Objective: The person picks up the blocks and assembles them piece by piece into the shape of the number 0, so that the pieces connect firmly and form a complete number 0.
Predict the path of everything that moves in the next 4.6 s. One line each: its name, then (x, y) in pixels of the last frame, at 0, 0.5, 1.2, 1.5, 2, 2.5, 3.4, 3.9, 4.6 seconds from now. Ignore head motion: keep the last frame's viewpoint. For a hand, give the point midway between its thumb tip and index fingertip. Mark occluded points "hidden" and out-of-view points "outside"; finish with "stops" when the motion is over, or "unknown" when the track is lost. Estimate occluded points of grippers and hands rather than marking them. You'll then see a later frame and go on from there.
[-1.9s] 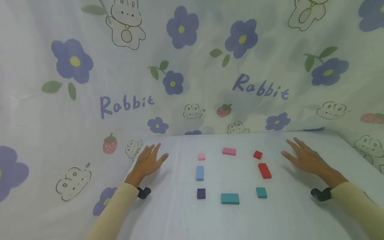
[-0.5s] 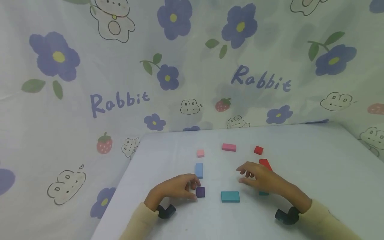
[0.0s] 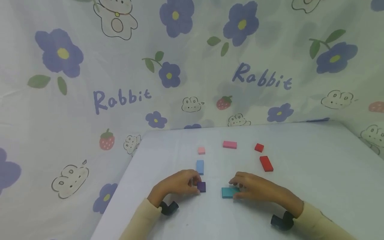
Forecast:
purple square block: (202, 187) (206, 183) (215, 181) stops
left hand: (193, 190) (198, 186) (207, 183) stops
right hand: (226, 194) (226, 196) (224, 194) (225, 193) (225, 192) (225, 193) (225, 192) (249, 176) (259, 188)

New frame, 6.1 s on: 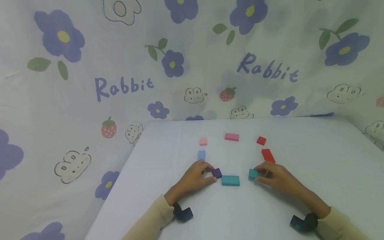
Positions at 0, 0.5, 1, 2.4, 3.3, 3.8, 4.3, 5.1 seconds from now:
teal square block: (254, 174) (247, 171) (243, 171) stops
right hand: (251, 177) (243, 175) (238, 174) (238, 177) (238, 176) (238, 177) (243, 173) (267, 155)

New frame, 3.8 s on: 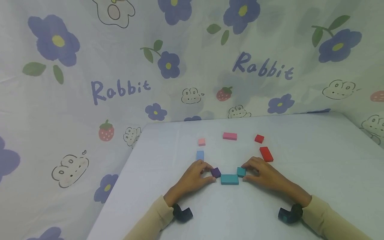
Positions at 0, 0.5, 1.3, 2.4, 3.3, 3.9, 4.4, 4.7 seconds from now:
red rectangular block: (266, 154) (266, 154) (266, 154) (266, 154) (261, 150) (249, 150) (244, 155) (242, 156)
right hand: (237, 176) (241, 172) (265, 153) (262, 155) (258, 153) (245, 153) (239, 158) (237, 159)

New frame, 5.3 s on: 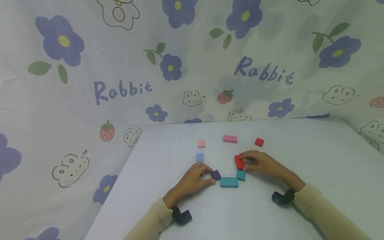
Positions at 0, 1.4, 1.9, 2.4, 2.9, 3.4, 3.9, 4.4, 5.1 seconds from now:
left hand: (208, 178) (208, 178) (208, 178) (208, 178) (206, 174) (202, 172) (208, 179) (196, 165) (192, 160)

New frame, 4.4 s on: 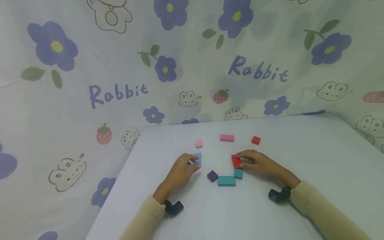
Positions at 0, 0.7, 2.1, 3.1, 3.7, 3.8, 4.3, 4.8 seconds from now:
light blue rectangular block: (197, 159) (197, 160) (209, 161) stops
left hand: (193, 165) (189, 161) (201, 162) (201, 165) (201, 166) (201, 166) (199, 164) (186, 151)

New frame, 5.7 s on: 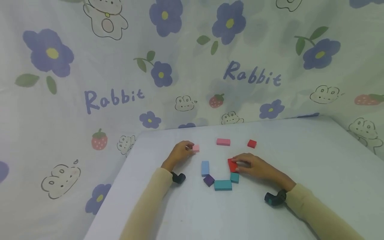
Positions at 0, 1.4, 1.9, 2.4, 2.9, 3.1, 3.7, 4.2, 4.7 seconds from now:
light pink square block: (196, 148) (199, 151) (205, 154) (207, 157) stops
left hand: (188, 150) (192, 152) (197, 155) (199, 157) (198, 156) (199, 156) (199, 157) (199, 157) (199, 161)

